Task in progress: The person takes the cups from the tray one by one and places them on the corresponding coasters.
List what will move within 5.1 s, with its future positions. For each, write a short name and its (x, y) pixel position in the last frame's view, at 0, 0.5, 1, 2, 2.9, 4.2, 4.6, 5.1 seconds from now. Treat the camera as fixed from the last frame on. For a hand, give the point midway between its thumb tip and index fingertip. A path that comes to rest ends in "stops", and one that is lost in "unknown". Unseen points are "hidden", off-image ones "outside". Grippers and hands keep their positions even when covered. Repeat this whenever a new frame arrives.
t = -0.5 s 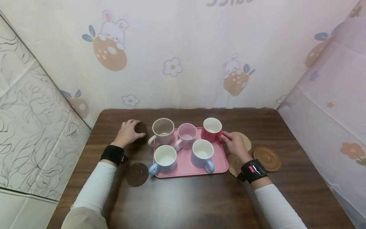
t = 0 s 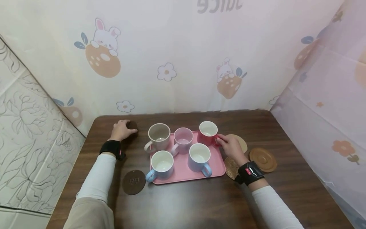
dark brown round coaster: (134, 182) (134, 182) (134, 182) (134, 182) (134, 181) (132, 172) (128, 154) (136, 130)
left hand: (138, 125) (141, 128) (141, 127) (142, 152) (148, 186) (142, 168) (138, 151) (145, 129)

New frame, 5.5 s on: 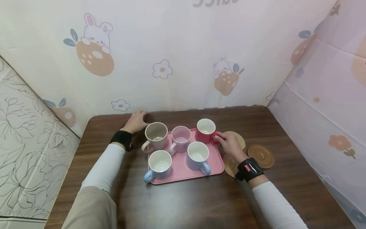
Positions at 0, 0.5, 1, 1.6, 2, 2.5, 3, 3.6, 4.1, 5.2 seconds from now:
dark brown round coaster: (146, 118) (154, 120) (153, 122) stops
light tan round coaster: (235, 141) (235, 141) (235, 141) (235, 141) (235, 141) (235, 141) (235, 141) (235, 141) (230, 140) (231, 122)
left hand: (155, 119) (162, 121) (160, 122) (146, 116) (139, 119) (142, 134) (152, 143) stops
right hand: (221, 136) (221, 136) (222, 136) (222, 135) (221, 135) (221, 135) (221, 134) (232, 133) (234, 139) (233, 123)

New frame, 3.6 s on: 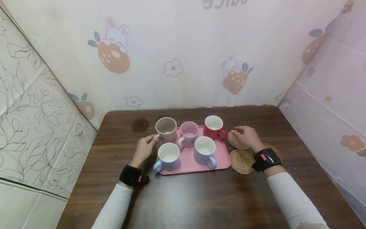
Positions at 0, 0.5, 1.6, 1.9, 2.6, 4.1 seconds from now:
light tan round coaster: (239, 140) (238, 138) (239, 120) (230, 110) (192, 109) (187, 117)
right hand: (239, 131) (241, 137) (240, 120) (232, 110) (195, 110) (189, 114)

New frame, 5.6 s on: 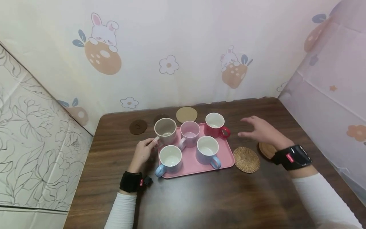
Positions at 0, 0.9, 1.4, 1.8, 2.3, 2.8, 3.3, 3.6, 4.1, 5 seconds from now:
woven straw coaster: (246, 160) (245, 159) (245, 159) (246, 159) (248, 155) (246, 138) (236, 117) (227, 109) (217, 110) (216, 112)
right hand: (245, 128) (246, 162) (246, 160) (248, 161) (250, 155) (249, 138) (240, 116) (231, 108) (222, 110) (225, 109)

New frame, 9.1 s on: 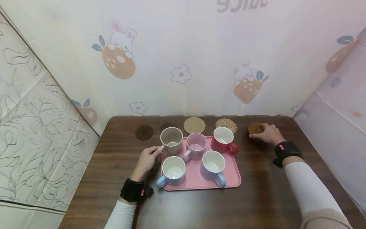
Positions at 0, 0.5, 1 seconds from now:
caramel wooden saucer coaster: (258, 130) (248, 127) (249, 126)
right hand: (262, 130) (253, 127) (254, 128)

